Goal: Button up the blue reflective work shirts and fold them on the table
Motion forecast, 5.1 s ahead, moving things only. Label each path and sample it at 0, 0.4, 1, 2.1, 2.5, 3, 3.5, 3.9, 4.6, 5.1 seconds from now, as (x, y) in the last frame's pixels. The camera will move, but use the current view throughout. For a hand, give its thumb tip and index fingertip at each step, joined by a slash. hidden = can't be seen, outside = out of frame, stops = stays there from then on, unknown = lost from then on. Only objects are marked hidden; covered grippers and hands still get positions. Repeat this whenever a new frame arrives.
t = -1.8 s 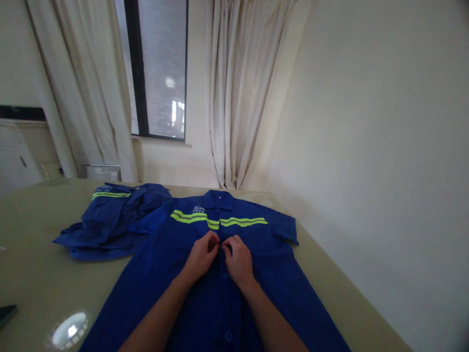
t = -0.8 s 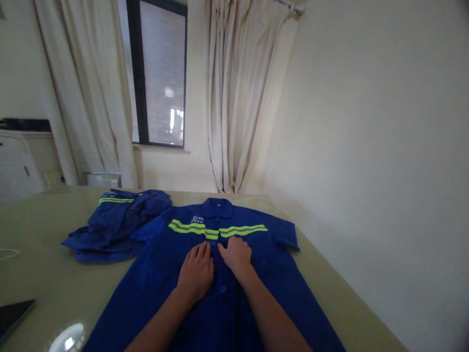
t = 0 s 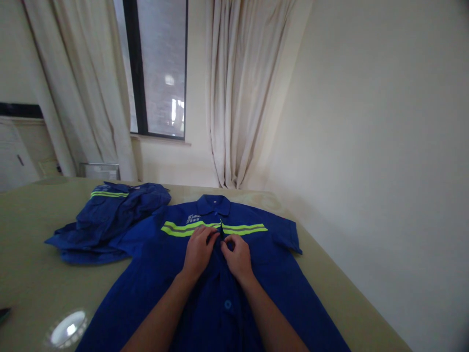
right hand: (224, 241)/(224, 243) (223, 238)/(222, 242) (225, 231)/(224, 234) (225, 238)/(223, 231) (225, 241)/(221, 231) (223, 241)/(218, 234) (227, 235)/(221, 236) (223, 237)/(221, 236) (220, 241)/(220, 240) (220, 236)/(223, 240)

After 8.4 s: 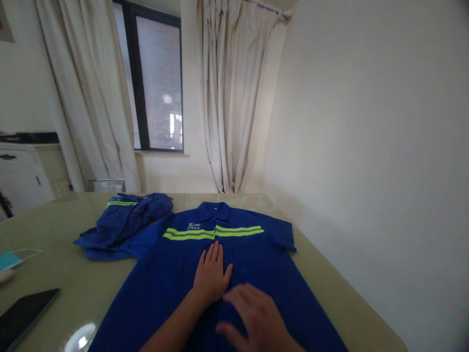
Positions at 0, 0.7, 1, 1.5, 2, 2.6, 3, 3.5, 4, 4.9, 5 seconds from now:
blue work shirt with wide reflective chest stripes: (218, 279) (218, 269) (217, 264) (217, 268) stops
left hand: (229, 264)/(225, 246) (215, 238)/(214, 240) (212, 235)/(217, 226) (210, 227)/(213, 226) (212, 228)/(213, 228) (215, 226)/(219, 226) (216, 224)/(218, 223) (213, 226)/(218, 223) stops
right hand: (219, 297)/(219, 283) (224, 230)/(222, 226) (218, 234)/(219, 228) (218, 230)/(221, 225) (219, 228)/(219, 226) (226, 220)/(223, 220) (221, 222)/(219, 222) (219, 229)/(216, 226) (216, 229)/(219, 228) (219, 227)/(217, 225) (219, 227)/(217, 224)

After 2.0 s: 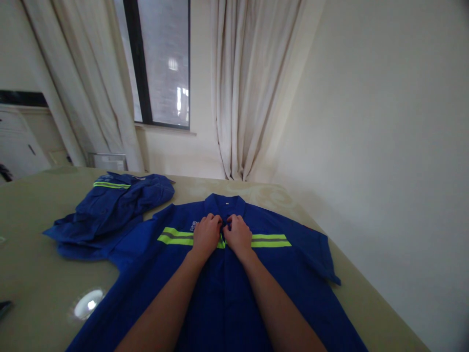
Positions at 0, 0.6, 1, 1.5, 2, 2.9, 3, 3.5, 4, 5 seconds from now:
right hand: (227, 225)/(227, 221) (238, 216)/(234, 216) (231, 219)/(229, 218) (227, 227)/(224, 222) (224, 226)/(227, 224) (228, 224)/(225, 221) (228, 224)/(225, 220) (229, 221)/(225, 220) (226, 223)/(224, 222) (229, 220)/(227, 221)

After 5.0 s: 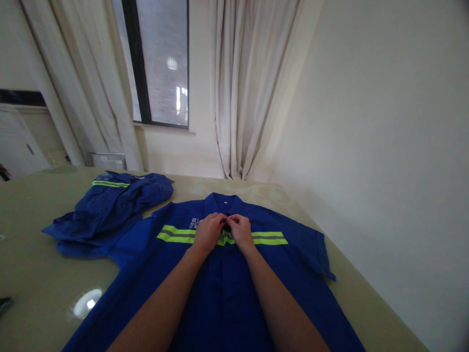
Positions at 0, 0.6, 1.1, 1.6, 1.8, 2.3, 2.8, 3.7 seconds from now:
blue work shirt with wide reflective chest stripes: (221, 274) (221, 273) (223, 271) (223, 273) (228, 274) (233, 271) (229, 271) (223, 261)
left hand: (222, 223)/(227, 221) (217, 224)/(222, 218) (156, 214)/(153, 219) (138, 214)/(126, 205) (154, 200)/(148, 189) (184, 258)/(185, 236) (128, 255)/(157, 230) (194, 235)/(187, 218)
right hand: (228, 218)/(226, 220) (224, 220)/(223, 214) (219, 217)/(224, 207) (221, 215)/(222, 209) (222, 215)/(222, 210) (223, 214)/(223, 211) (223, 215)/(223, 212) (227, 208)/(224, 205)

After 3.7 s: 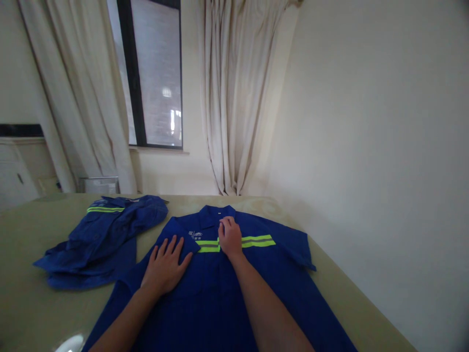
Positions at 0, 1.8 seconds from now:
blue work shirt with wide reflective chest stripes: (220, 282) (214, 274)
left hand: (190, 255)/(182, 239) (180, 246)/(179, 251)

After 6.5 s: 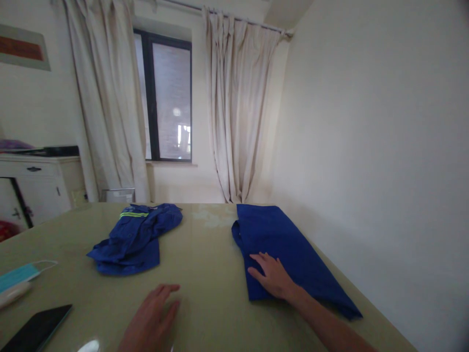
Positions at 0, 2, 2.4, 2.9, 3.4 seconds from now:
blue work shirt with wide reflective chest stripes: (284, 254) (310, 262) stops
blue work shirt with thin reflective pocket stripe: (134, 238) (199, 300) (216, 315) (190, 312) (210, 260)
left hand: (177, 299)/(181, 288) (182, 258)/(183, 256) outside/(210, 336) (140, 299)/(159, 250) (164, 196)/(163, 187)
right hand: (251, 268)/(252, 255) (217, 279)/(214, 281) (232, 257)/(224, 243) (237, 300)/(220, 272) (256, 184)/(259, 179)

